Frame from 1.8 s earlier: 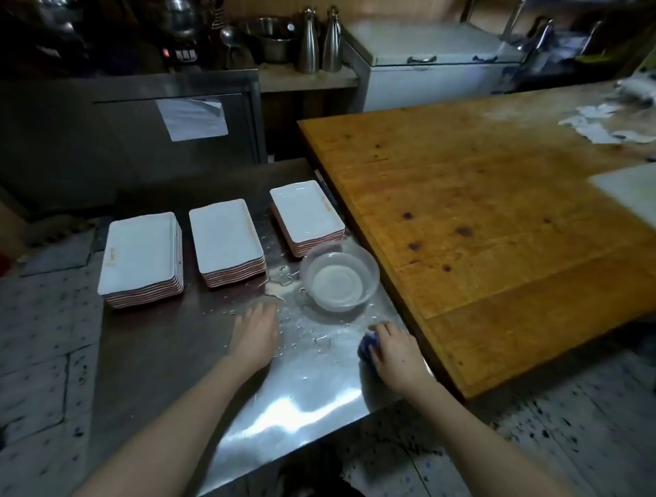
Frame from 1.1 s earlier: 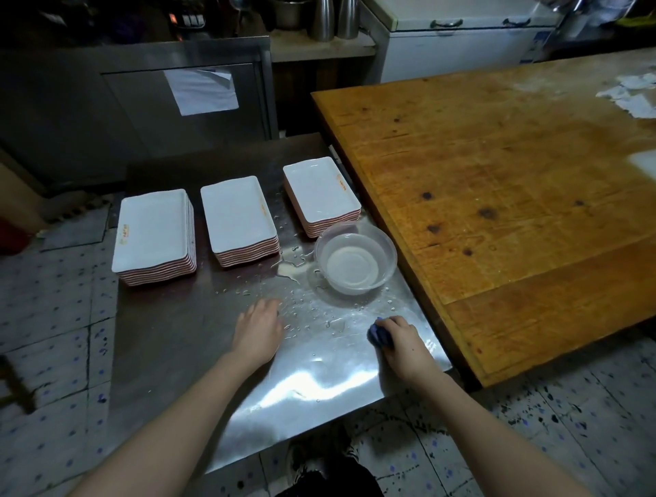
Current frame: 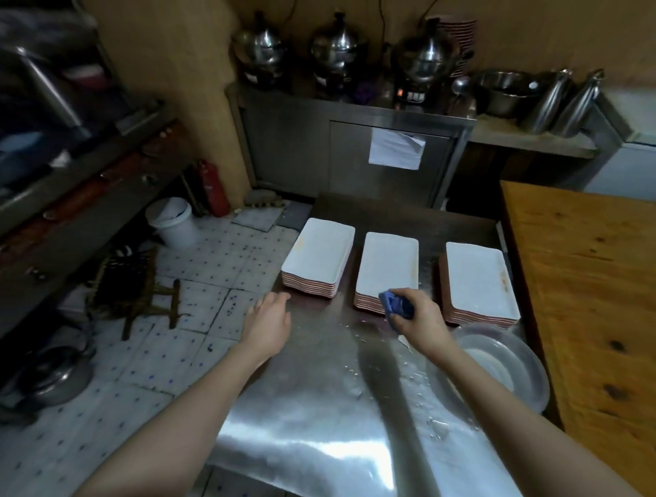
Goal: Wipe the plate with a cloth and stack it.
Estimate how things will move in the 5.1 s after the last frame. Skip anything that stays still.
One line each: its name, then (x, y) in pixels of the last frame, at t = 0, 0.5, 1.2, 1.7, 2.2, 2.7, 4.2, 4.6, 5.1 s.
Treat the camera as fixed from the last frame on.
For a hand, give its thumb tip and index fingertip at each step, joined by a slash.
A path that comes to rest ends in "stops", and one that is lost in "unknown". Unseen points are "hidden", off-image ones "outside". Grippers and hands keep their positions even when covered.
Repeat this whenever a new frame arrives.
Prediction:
blue cloth: (395, 304) (374, 269) (378, 271) (385, 281) (459, 299) (483, 316) (400, 294) (456, 309) (386, 317)
white rectangular plate: (319, 251) (319, 251) (317, 251) (303, 269) (378, 285) (428, 317) (437, 325) (418, 318) (430, 319)
left hand: (286, 309)/(286, 293) (288, 270)/(282, 263) (304, 278)/(277, 269) (279, 294)/(267, 276) (339, 287)/(328, 260) (388, 287)/(387, 269) (382, 293)/(384, 270) (370, 290)/(377, 268) (374, 292)/(377, 270)
right hand: (391, 317)/(389, 294) (372, 278)/(365, 260) (375, 278)/(371, 260) (382, 290)/(378, 270) (455, 308)/(458, 283) (475, 324)/(479, 300) (396, 312)/(395, 290) (452, 331)/(456, 306) (383, 337)/(384, 315)

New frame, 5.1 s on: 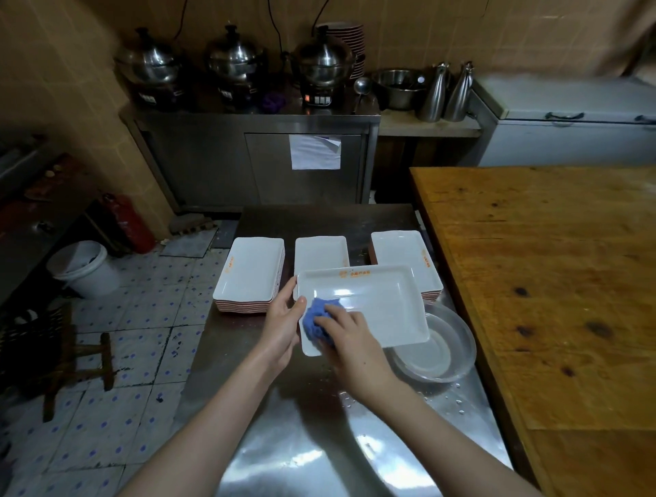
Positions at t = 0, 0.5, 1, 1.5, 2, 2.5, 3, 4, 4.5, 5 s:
blue cloth: (320, 319) (382, 313) (317, 330) (392, 323) (333, 332) (378, 326) (327, 326) (303, 348) (323, 330) (328, 309)
white rectangular plate: (362, 309) (350, 310) (364, 313) (356, 314) (381, 315) (344, 320) (258, 367) (239, 374) stops
left hand: (304, 297)/(304, 275) (296, 297)/(293, 273) (303, 301)/(301, 279) (303, 297)/(301, 274) (320, 303)/(316, 283) (291, 308)/(291, 287) (193, 374)/(189, 352) (183, 417)/(185, 410) (222, 349)/(217, 343) (246, 296)/(219, 299)
right hand: (321, 340)/(317, 317) (387, 330)/(382, 310) (327, 356)/(315, 332) (401, 346)/(395, 328) (342, 367)/(333, 344) (386, 348)/(380, 325) (336, 334)/(329, 320) (313, 354)/(305, 351) (331, 336)/(323, 328) (336, 314)/(327, 308)

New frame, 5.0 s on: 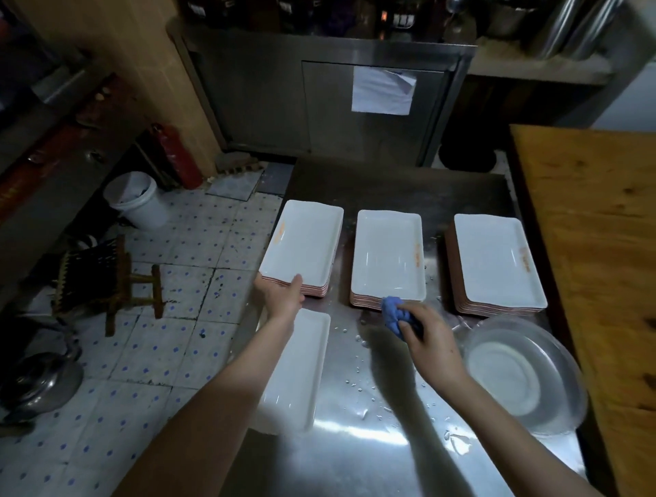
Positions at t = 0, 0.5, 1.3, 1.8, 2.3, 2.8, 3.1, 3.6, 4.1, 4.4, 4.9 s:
blue cloth: (397, 316) (398, 300) (425, 337) (496, 351) (447, 325) (488, 331) (438, 325) (483, 333) (405, 342) (479, 343) (390, 361)
white rectangular plate: (302, 243) (301, 244) (321, 275) (425, 312) (461, 352) (453, 360) (466, 358) (443, 353) (454, 343) (432, 332) (445, 340)
left hand: (297, 278)/(266, 274) (294, 284)/(260, 274) (296, 321)/(271, 281) (385, 324)/(363, 268) (403, 338)/(410, 295) (397, 346)/(397, 300) (409, 347)/(411, 301) (389, 347)/(380, 301) (383, 339)/(381, 296) (369, 335)/(356, 288) (372, 338)/(368, 298)
right hand: (406, 325)/(396, 315) (408, 308)/(400, 296) (432, 344)/(424, 329) (504, 362)/(500, 344) (456, 342)/(451, 315) (494, 349)/(489, 322) (442, 345)/(441, 315) (487, 358)/(483, 327) (416, 373)/(408, 337) (486, 368)/(483, 339) (404, 390)/(391, 355)

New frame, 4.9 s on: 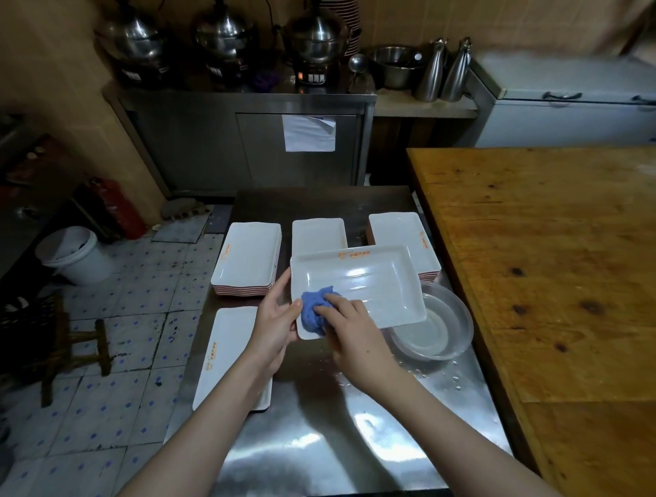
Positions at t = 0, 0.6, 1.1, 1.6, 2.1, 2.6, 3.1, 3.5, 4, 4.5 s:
blue cloth: (317, 309) (368, 306) (334, 314) (321, 284) (321, 283) (277, 320) (297, 332) (296, 341) (293, 328) (321, 299)
white rectangular plate: (357, 290) (349, 296) (336, 302) (326, 308) (289, 307) (241, 332) (209, 361) (229, 360) (242, 352) (242, 352)
left hand: (303, 299)/(295, 268) (301, 302)/(289, 271) (287, 311)/(277, 281) (281, 318)/(268, 285) (248, 323)/(229, 293) (201, 366)/(177, 341) (211, 399)/(164, 381) (197, 404)/(189, 402) (200, 370)/(187, 359) (242, 299)/(214, 296)
right hand: (330, 329)/(317, 306) (380, 323)/(370, 302) (349, 326)/(339, 315) (330, 298)/(323, 282) (328, 297)/(322, 280) (296, 328)/(281, 316) (313, 340)/(298, 328) (311, 348)/(297, 336) (306, 334)/(293, 323) (332, 308)/(323, 295)

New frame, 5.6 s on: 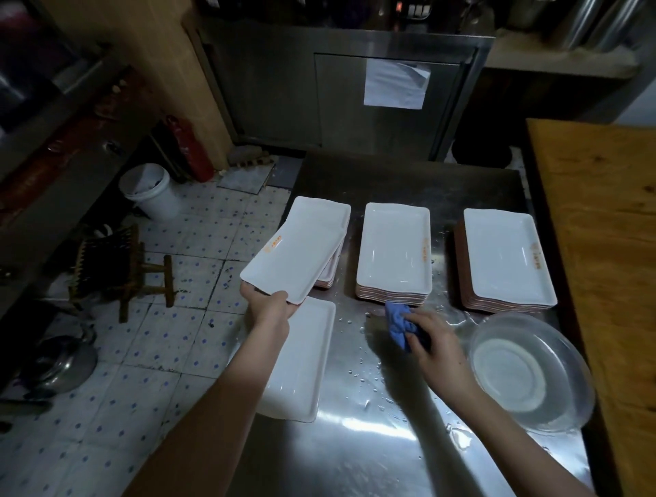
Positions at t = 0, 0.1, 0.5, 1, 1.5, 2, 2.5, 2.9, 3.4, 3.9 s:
blue cloth: (401, 323) (406, 327) (451, 342) (508, 356) (455, 328) (518, 323) (454, 301) (503, 305) (421, 305) (501, 319)
white rectangular plate: (293, 256) (294, 263) (344, 279) (434, 328) (481, 358) (490, 362) (506, 367) (476, 351) (486, 352) (453, 345)
left hand: (286, 304)/(259, 273) (284, 308)/(257, 274) (313, 317)/(293, 274) (386, 343)/(378, 286) (422, 363)/(421, 296) (424, 371)/(426, 300) (429, 370)/(433, 302) (414, 363)/(411, 296) (405, 359)/(398, 298) (390, 358)/(381, 299)
right hand: (412, 337)/(402, 318) (418, 341)/(408, 322) (464, 358)/(455, 336) (519, 373)/(513, 348) (461, 350)/(458, 322) (517, 338)/(522, 315) (448, 325)/(448, 293) (505, 320)/(505, 293) (424, 341)/(420, 306) (505, 347)/(506, 312)

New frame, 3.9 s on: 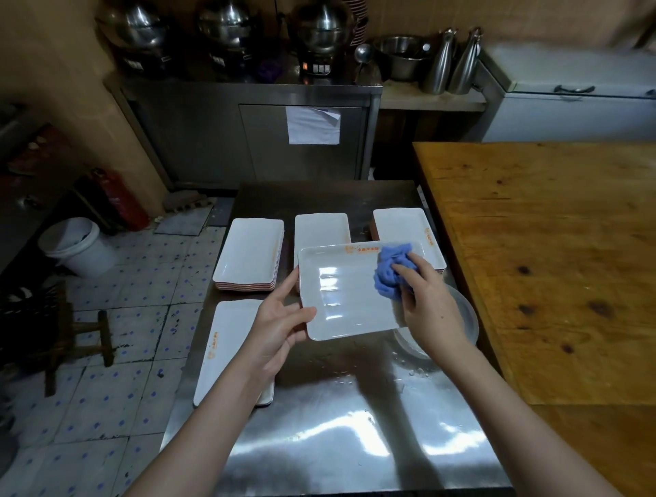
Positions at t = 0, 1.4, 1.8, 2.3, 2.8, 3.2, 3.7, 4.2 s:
blue cloth: (394, 270) (346, 310) (393, 298) (370, 304) (346, 307) (353, 304) (304, 323) (295, 334)
white rectangular plate: (359, 289) (364, 292) (362, 286) (373, 290) (375, 292) (319, 300) (208, 340) (223, 359)
left hand: (318, 312)/(305, 269) (313, 310)/(301, 271) (315, 306)/(299, 267) (325, 308)/(311, 267) (329, 307)/(319, 269) (274, 325)/(256, 287) (198, 388)/(148, 359) (201, 406)/(181, 396)
right hand: (400, 289)/(396, 264) (356, 327)/(348, 316) (398, 314)/(392, 298) (379, 317)/(373, 295) (349, 323)/(343, 303) (365, 318)/(354, 300) (318, 330)/(304, 313) (307, 336)/(293, 323)

